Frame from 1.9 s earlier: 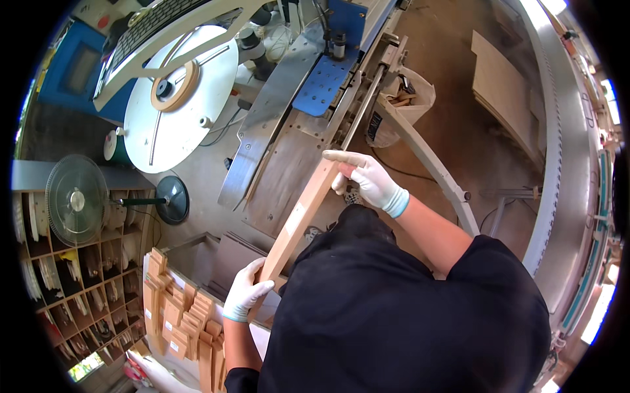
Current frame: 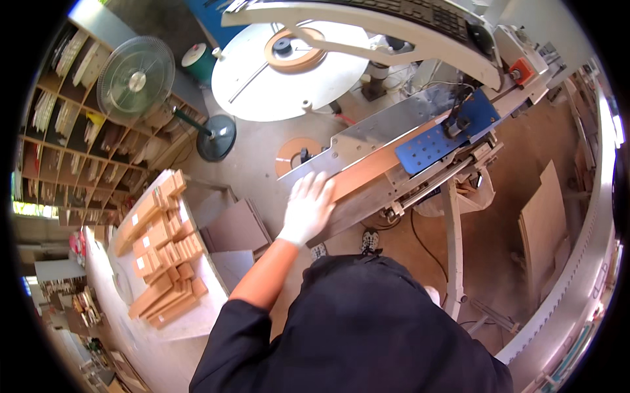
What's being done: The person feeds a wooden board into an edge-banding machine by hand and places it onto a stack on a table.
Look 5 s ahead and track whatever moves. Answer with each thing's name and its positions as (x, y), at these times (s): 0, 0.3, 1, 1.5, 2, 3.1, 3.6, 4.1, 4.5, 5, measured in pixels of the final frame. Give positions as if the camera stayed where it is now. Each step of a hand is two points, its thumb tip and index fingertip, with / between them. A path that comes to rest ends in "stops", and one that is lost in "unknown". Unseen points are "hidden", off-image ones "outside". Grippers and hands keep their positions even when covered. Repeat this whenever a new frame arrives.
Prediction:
long wooden board: (372, 167) (368, 167) (408, 137) hidden hidden hidden hidden hidden hidden hidden
long wooden board with label and holes: (169, 310) (169, 310) (169, 310) (169, 310) (167, 317) (206, 298) (257, 269) (309, 223) (334, 197) (356, 186)
left hand: (331, 204)/(329, 179) (327, 206)/(320, 178) (350, 193)/(342, 167) (227, 290)/(211, 289) (199, 294)/(199, 298) (267, 288)/(265, 282) (262, 276)/(252, 255) (303, 232)/(302, 210) (327, 207)/(327, 183) (324, 206)/(325, 183)
right hand: (419, 285)/(417, 285) (409, 276)/(406, 273) (416, 258)/(412, 253) (384, 240)/(379, 236) (399, 254)/(399, 249) (268, 258)/(267, 242) (349, 224)/(351, 204) (356, 205)/(370, 178) (381, 222)/(378, 218) (431, 252)/(429, 256)

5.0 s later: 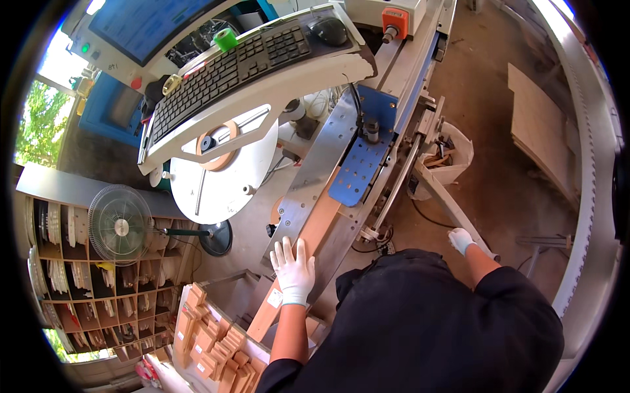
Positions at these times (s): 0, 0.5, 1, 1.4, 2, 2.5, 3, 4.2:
long wooden board with label and holes: (308, 240) (307, 239) (316, 227) (328, 207) (328, 205) (351, 155) hidden hidden
flat metal scraper blade: (146, 140) (146, 140) (146, 140) (146, 140) (146, 140) (146, 140) (150, 137) (284, 258)
left hand: (310, 257)/(298, 239) (312, 253)/(299, 235) (337, 204)/(325, 185) (319, 243)/(303, 225) (329, 231)/(301, 217) (161, 166)/(154, 160) (151, 142)/(151, 148) (296, 289)/(296, 278)
right hand: (445, 230)/(446, 233) (412, 221)/(412, 220) (444, 225)/(442, 225) (442, 229)/(437, 229) (435, 220)/(431, 219) (430, 254)/(429, 254) (388, 294)/(389, 293) (293, 272)/(306, 245)

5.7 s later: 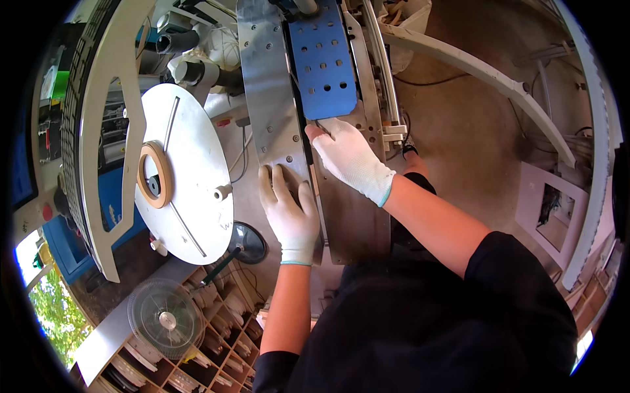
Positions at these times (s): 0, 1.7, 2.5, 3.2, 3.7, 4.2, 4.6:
left hand: (301, 184)/(277, 165) (299, 192)/(274, 168) (301, 201)/(277, 177) (302, 203)/(273, 183) (301, 200)/(272, 183) (298, 205)/(271, 184) (298, 204)/(270, 181)
right hand: (317, 133)/(314, 128) (316, 139)/(308, 130) (318, 145)/(316, 138) (325, 146)/(326, 132) (321, 149)/(321, 132) stops

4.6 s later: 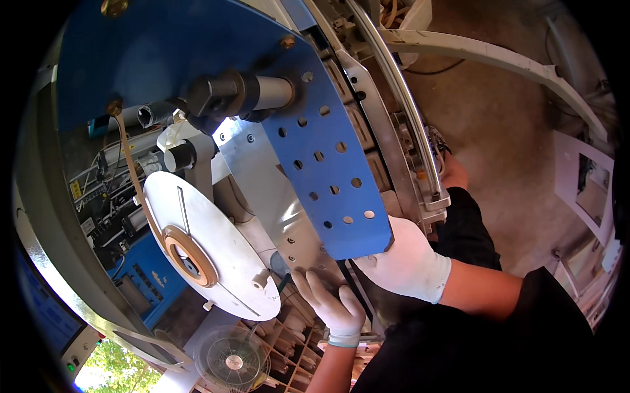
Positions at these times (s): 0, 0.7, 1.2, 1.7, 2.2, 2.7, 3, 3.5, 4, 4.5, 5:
flat metal scraper blade: hidden hidden hidden hidden hidden (305, 313) (171, 352) (141, 332) (154, 334) stops
left hand: (338, 285)/(305, 268) (340, 282)/(307, 267) (340, 281)/(307, 266) (337, 280)/(306, 265) (333, 265)/(307, 250) (299, 334)/(297, 311) (187, 363)/(175, 360) (138, 339)/(140, 332) (428, 324)/(418, 325) (437, 333)/(428, 338) (432, 331)/(425, 331)
right hand: (351, 248)/(347, 222) (353, 244)/(350, 213) (351, 243)/(348, 213) (351, 239)/(346, 217) (383, 291)/(371, 268) (394, 291)/(389, 282) (394, 289)/(387, 285) (403, 297)/(394, 294) (413, 295)/(403, 303) (388, 269)/(379, 270) (375, 258)/(366, 251)

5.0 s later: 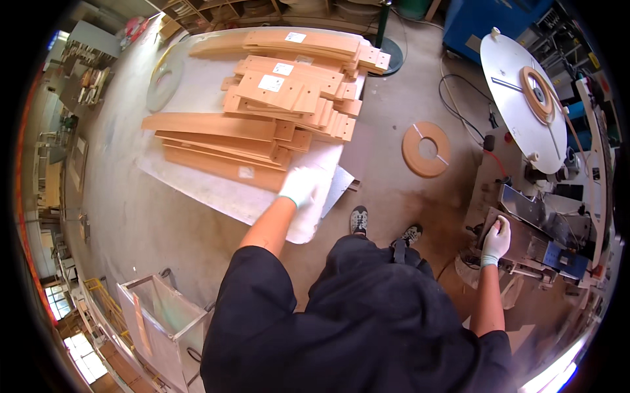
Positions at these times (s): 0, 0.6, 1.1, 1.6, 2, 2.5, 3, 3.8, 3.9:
long wooden board with white label: (231, 172) (290, 211) (413, 232) (481, 228) (508, 222) (529, 230) (538, 238) (532, 235) (533, 235)
left hand: (306, 184)/(306, 174) (316, 221)/(320, 198) (354, 225)/(367, 200) (428, 224)/(442, 195) (470, 218)/(487, 205) (503, 233)/(515, 220) (507, 233)/(521, 220) (490, 228)/(505, 213) (491, 227)/(505, 213)
right hand: (497, 217)/(499, 213) (485, 218)/(488, 211) (472, 233)/(477, 219) (492, 233)/(506, 222) (506, 226)/(520, 217) (488, 277)/(489, 270) (488, 280)/(488, 273) (508, 253)/(505, 235) (510, 253)/(508, 236)

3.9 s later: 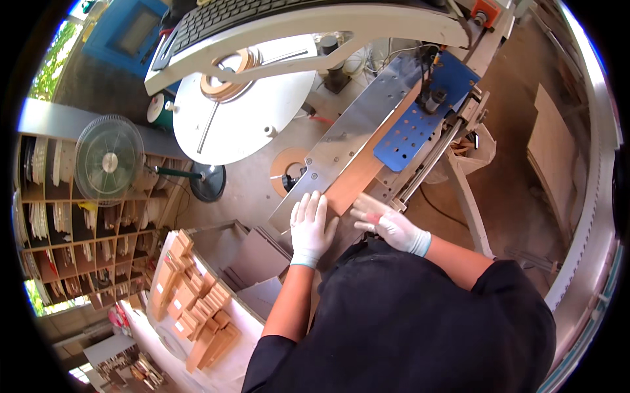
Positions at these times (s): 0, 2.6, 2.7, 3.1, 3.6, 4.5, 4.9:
long plain wooden board: (199, 348) (202, 346) (206, 342) hidden hidden (254, 312) (285, 266)
left hand: (335, 217)/(324, 195) (225, 329)/(214, 330) (233, 324)/(220, 324) unknown
right hand: (369, 214)/(359, 194) (350, 238)/(343, 209) (342, 243)/(339, 221) (330, 238)/(324, 213) (321, 243)/(319, 223) (325, 233)/(317, 216) (335, 223)/(333, 197)

